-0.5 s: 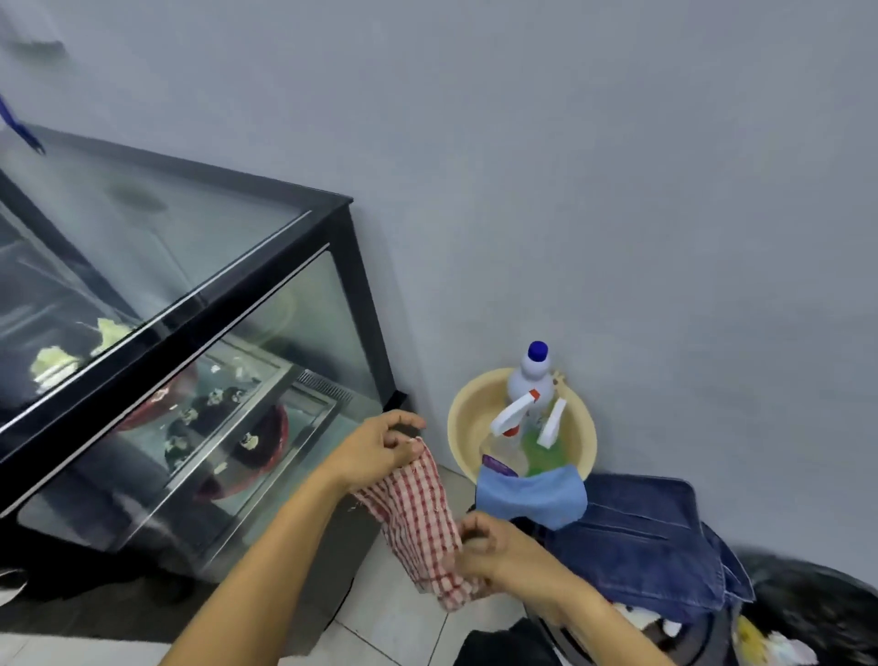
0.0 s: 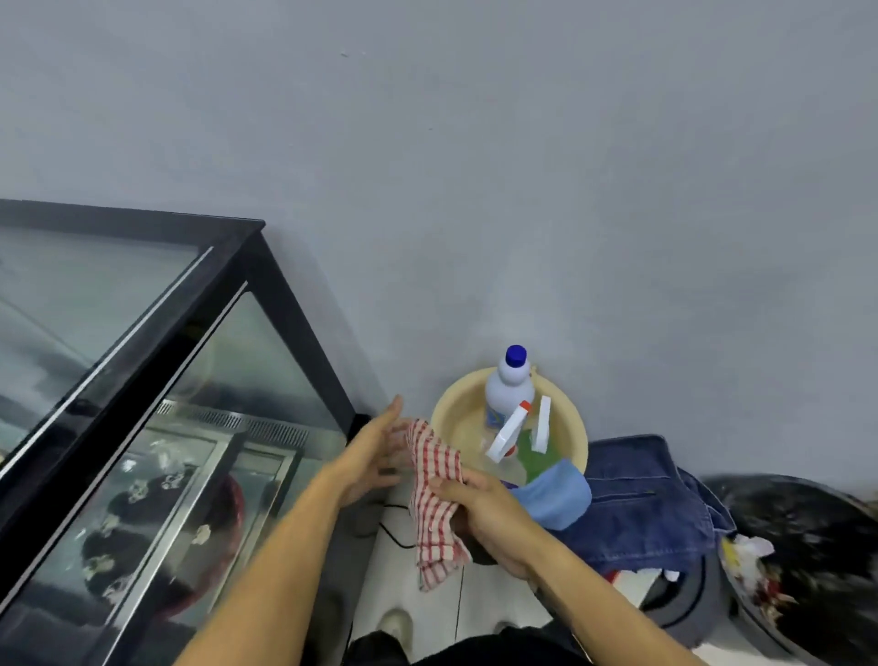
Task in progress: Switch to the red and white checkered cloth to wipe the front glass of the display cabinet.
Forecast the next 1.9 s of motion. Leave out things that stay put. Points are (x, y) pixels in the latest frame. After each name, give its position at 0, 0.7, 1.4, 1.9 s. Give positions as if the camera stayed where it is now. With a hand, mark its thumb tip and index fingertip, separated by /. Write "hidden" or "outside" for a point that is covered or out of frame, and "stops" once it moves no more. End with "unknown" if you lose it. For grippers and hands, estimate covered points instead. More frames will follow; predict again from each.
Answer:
red and white checkered cloth: (435, 497) (440, 444) (440, 450) (442, 453)
left hand: (409, 397)/(425, 427) (438, 415)/(444, 414) (437, 481)/(449, 468) (426, 485)/(452, 469)
right hand: (436, 486)/(423, 475) (436, 482)/(434, 471) (476, 541)/(478, 526) (518, 550)/(511, 512)

